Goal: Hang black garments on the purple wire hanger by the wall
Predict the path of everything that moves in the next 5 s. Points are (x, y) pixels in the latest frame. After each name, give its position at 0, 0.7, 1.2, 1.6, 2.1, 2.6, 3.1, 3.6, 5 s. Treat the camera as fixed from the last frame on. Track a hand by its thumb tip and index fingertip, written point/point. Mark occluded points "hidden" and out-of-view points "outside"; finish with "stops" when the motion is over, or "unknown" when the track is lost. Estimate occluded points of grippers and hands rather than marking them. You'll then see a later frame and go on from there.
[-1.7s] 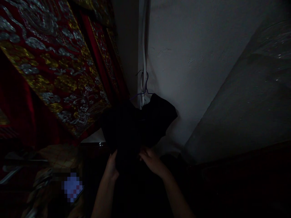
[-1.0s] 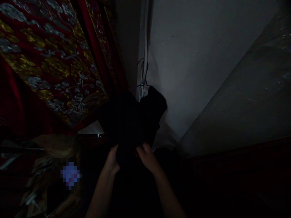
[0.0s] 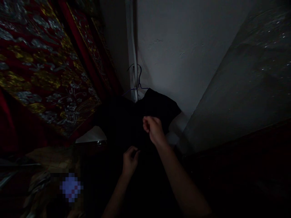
black short-sleeved garment: (134, 139) (135, 142) (136, 142) (141, 161) (147, 157) (135, 155) (135, 156) (133, 154) (143, 138)
left hand: (140, 150)/(139, 151) (135, 100)/(136, 102) unknown
right hand: (144, 117)/(144, 123) (139, 106)/(139, 114) (141, 142)/(141, 149) (134, 146)/(133, 137) (152, 114)/(149, 115) (154, 108)/(150, 111) (154, 110)/(161, 117) (149, 115)/(155, 123) (167, 113)/(166, 116)

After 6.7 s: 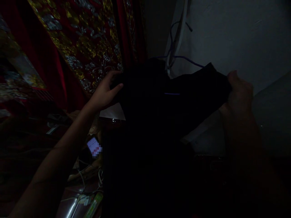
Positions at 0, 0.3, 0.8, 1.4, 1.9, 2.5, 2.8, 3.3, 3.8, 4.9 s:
black short-sleeved garment: (157, 121) (159, 127) (159, 126) (153, 118) (149, 120) (154, 122) (153, 121) (152, 120) (154, 120) (155, 121)
purple wire hanger: (173, 58) (172, 68) (170, 69) (167, 70) stops
left hand: (124, 86)/(123, 75) (125, 93)/(122, 83) (144, 109)/(139, 105) (149, 124)/(147, 120) (137, 119)/(134, 116) (153, 130)/(154, 125) (149, 128)/(150, 124) (148, 129)/(149, 125) (154, 127)/(155, 126) (138, 78)/(137, 77)
right hand: (230, 71)/(222, 83) (227, 86)/(217, 95) (217, 96)/(214, 97) (157, 120)/(157, 123) (156, 126)/(157, 136) (157, 123)/(155, 131) (154, 114)/(153, 123) (156, 117)/(156, 122) (153, 124)/(153, 129) (160, 107)/(161, 113)

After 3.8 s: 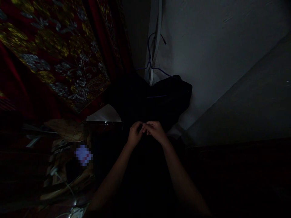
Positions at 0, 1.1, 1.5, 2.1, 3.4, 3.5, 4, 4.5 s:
black short-sleeved garment: (143, 120) (142, 121) (142, 129) (142, 155) (147, 128) (148, 127) (157, 127) (148, 123)
left hand: (144, 127)/(145, 126) (120, 79)/(118, 77) (114, 114)/(119, 116) (140, 123)/(143, 120) (121, 90)/(126, 84) (121, 90)/(126, 84) (125, 81)/(127, 75) (125, 78)/(125, 79)
right hand: (142, 124)/(143, 129) (147, 107)/(148, 112) (146, 123)/(145, 129) (147, 123)/(142, 122) (180, 92)/(188, 76) (183, 87)/(190, 74) unknown

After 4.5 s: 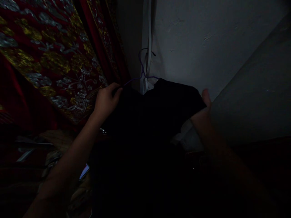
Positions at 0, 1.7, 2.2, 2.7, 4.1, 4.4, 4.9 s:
black short-sleeved garment: (145, 130) (147, 164) (155, 156) (150, 122) (140, 130) (142, 129) (140, 134)
purple wire hanger: (144, 77) (162, 123) (182, 115) (169, 62) (151, 81) stops
left hand: (122, 89)/(122, 89) (150, 119)/(155, 119) (143, 124)/(150, 112) unknown

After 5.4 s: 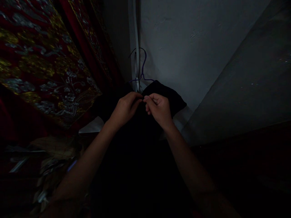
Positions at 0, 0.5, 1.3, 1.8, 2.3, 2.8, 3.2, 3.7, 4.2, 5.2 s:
black short-sleeved garment: (136, 133) (134, 134) (136, 158) (138, 150) (142, 151) (141, 152) (137, 150) (149, 135) (141, 132) (124, 156)
purple wire hanger: (142, 79) (142, 79) (142, 79) (142, 79) (142, 79) (142, 79) (145, 84) (138, 78) (140, 79) (100, 127)
left hand: (140, 101)/(143, 99) (86, 93)/(89, 96) (133, 129)/(132, 125) (123, 134)/(123, 134) (115, 117)/(114, 119) (116, 115)/(112, 119) (121, 95)/(128, 85) (118, 90)/(116, 89) (116, 89)/(115, 91) (106, 132)/(106, 138)
right hand: (144, 96)/(144, 103) (141, 120)/(142, 125) (139, 129)/(134, 128) (149, 104)/(144, 102) (165, 107)/(165, 109) (164, 110)/(163, 111) (157, 112)/(153, 109) unknown

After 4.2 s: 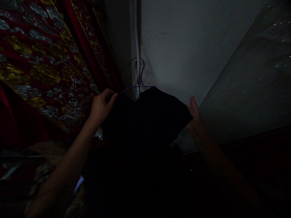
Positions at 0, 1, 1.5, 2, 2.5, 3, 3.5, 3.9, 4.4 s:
black short-sleeved garment: (141, 136) (124, 161) (132, 129) (138, 135) (136, 134) (137, 134) (137, 135) (134, 135) (137, 136)
purple wire hanger: (140, 85) (100, 132) (129, 70) (136, 84) stops
left hand: (117, 94)/(116, 96) (108, 136)/(107, 143) (110, 109)/(111, 101) (138, 138)/(135, 142) (135, 145)/(124, 135) (137, 146)/(132, 140) (140, 148)/(142, 154) (142, 150)/(143, 155) (134, 107)/(136, 100)
right hand: (182, 95)/(170, 100) (146, 130)/(143, 118) (170, 79)/(166, 82) (181, 103)/(180, 102) (138, 146)/(140, 152) (140, 148)/(140, 153) (142, 146)/(142, 154) (144, 109)/(146, 116) (141, 101)/(142, 110)

